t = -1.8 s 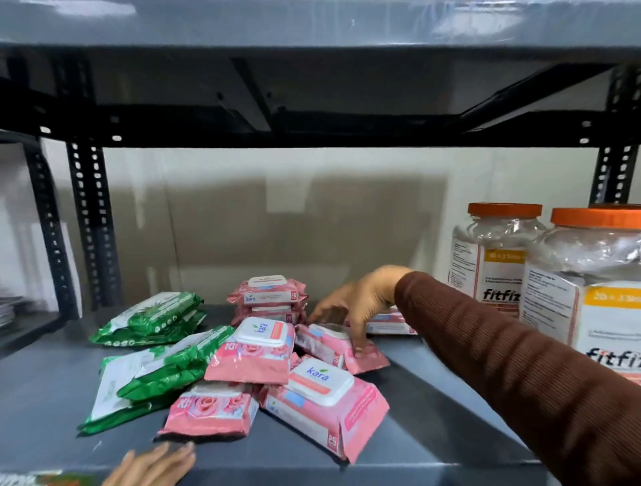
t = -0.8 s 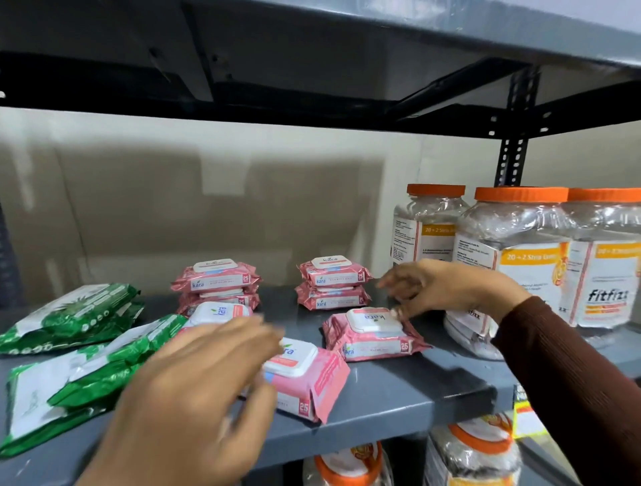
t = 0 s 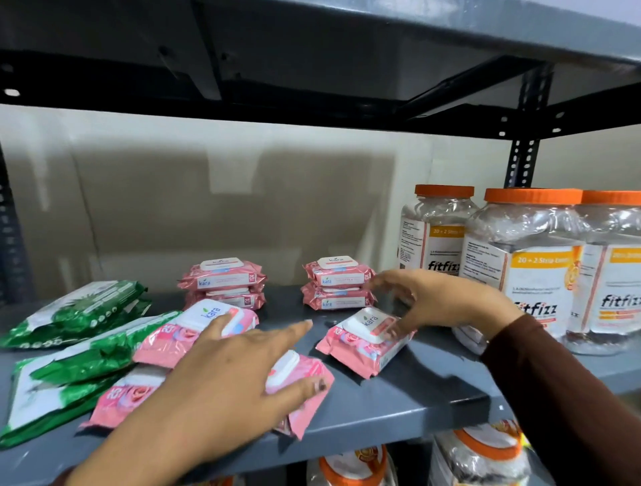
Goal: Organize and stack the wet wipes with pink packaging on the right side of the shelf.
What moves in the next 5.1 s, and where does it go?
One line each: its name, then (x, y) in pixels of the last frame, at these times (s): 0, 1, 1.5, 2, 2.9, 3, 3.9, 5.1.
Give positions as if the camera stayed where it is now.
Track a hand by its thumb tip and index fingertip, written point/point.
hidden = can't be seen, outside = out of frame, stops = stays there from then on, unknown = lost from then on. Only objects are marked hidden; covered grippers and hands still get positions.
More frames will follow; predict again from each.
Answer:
pink wet wipes pack: (192, 332) (220, 315) (380, 261) (365, 311) stops
pink wet wipes pack: (297, 389) (297, 389) (297, 389) (297, 389) (297, 389) (297, 389) (222, 381) (235, 358)
pink wet wipes pack: (125, 399) (125, 399) (125, 399) (125, 399) hidden hidden (97, 401) (15, 434)
left hand: (330, 379)/(321, 311) (233, 322)/(206, 311) (343, 255)/(343, 262) (347, 299)/(342, 303) (344, 300)/(338, 296) (347, 304)/(341, 306) (128, 377)/(145, 351) (185, 351)/(196, 358)
right hand: (393, 335)/(369, 293) (359, 345)/(364, 310) (390, 279)/(383, 242) (392, 292)/(401, 286) (393, 321)/(373, 293) (402, 319)/(378, 295) (235, 414)/(219, 354) (268, 330)/(228, 323)

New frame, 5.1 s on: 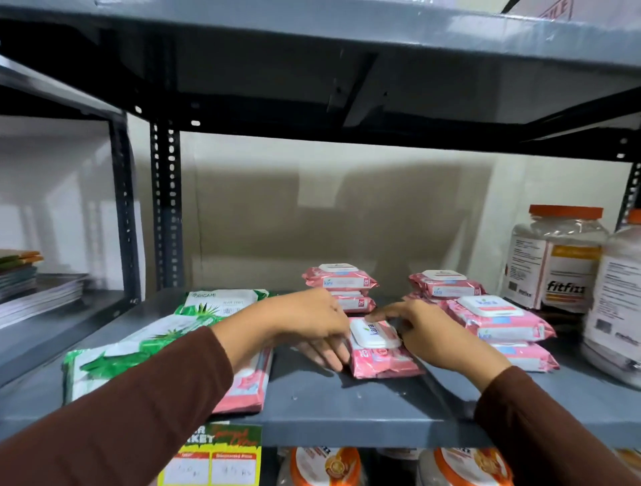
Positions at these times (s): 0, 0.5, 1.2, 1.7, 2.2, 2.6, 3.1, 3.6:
pink wet wipes pack: (381, 348) (364, 345) stops
pink wet wipes pack: (245, 381) (245, 381) (222, 378) (216, 377) (300, 296) (355, 274) (369, 309) (366, 310)
green wet wipes pack: (145, 346) (145, 346) (165, 349) (148, 342) (169, 360) (151, 345) stops
left hand: (344, 335)/(345, 344) (303, 331)/(295, 313) (199, 336)/(203, 329) (189, 327)/(189, 332) (226, 343)/(205, 338) (316, 291)/(316, 274) (320, 281)/(340, 286) (331, 238)/(336, 281)
right hand: (406, 327)/(366, 318) (369, 366)/(379, 336) (173, 378)/(236, 339) (184, 417)/(218, 343) (334, 272)/(339, 280) (398, 288)/(388, 256) (430, 312)/(396, 304) (376, 300)/(384, 320)

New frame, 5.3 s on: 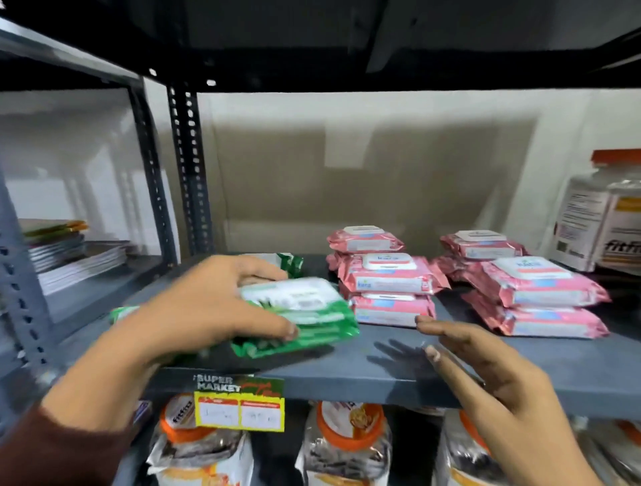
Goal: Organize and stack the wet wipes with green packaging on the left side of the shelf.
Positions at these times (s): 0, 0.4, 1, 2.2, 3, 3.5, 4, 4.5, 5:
green wet wipes pack: (292, 316) (395, 338) (363, 337) (363, 337) (363, 337) (343, 309) (237, 274) (221, 293) (211, 292)
green wet wipes pack: (125, 317) (125, 317) (179, 329) (192, 325) (203, 321) stops
left hand: (296, 347)/(290, 289) (372, 331)/(354, 296) (189, 309)/(180, 295) (201, 318)/(209, 305) (269, 317)/(283, 308) (348, 328)/(348, 295) (182, 281)/(190, 249) (178, 276)/(188, 282) (189, 281)/(189, 310)

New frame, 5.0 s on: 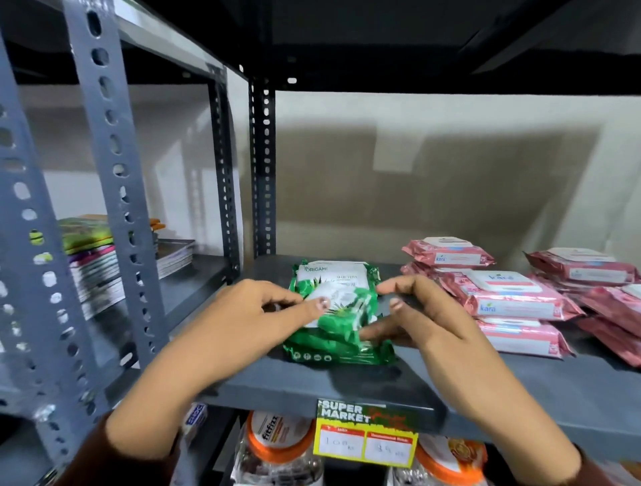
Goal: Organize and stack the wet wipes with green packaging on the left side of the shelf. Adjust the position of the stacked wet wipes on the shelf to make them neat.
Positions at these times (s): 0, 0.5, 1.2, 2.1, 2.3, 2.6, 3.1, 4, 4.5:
pink wet wipes pack: (615, 341) (615, 341) (615, 341) (615, 341) (615, 341) (615, 341) (615, 341) (615, 341) outside
pink wet wipes pack: (616, 306) (616, 306) (616, 306) (616, 306) (616, 306) (616, 306) (616, 306) (616, 306) outside
pink wet wipes pack: (521, 339) (521, 339) (521, 339) (521, 339) (521, 339) (521, 339) (521, 339) (511, 353) (476, 347)
pink wet wipes pack: (509, 297) (509, 297) (509, 297) (509, 297) (509, 297) (509, 297) (509, 297) (507, 306) (488, 305)
green wet wipes pack: (335, 274) (335, 274) (340, 264) (338, 259) stops
left hand: (334, 302)/(311, 328) (285, 317)/(296, 284) (316, 245)/(312, 264) (325, 290)/(293, 260) (305, 323)/(299, 279) (309, 312)/(305, 275) (314, 275)/(282, 221) (499, 299)/(503, 293) outside/(637, 284)
right hand: (392, 300)/(376, 294) (370, 323)/(369, 307) (378, 221)/(356, 258) (402, 255)/(374, 262) (399, 280)/(369, 286) (391, 300)/(364, 300) (431, 273)/(426, 257) (554, 304)/(529, 296) outside

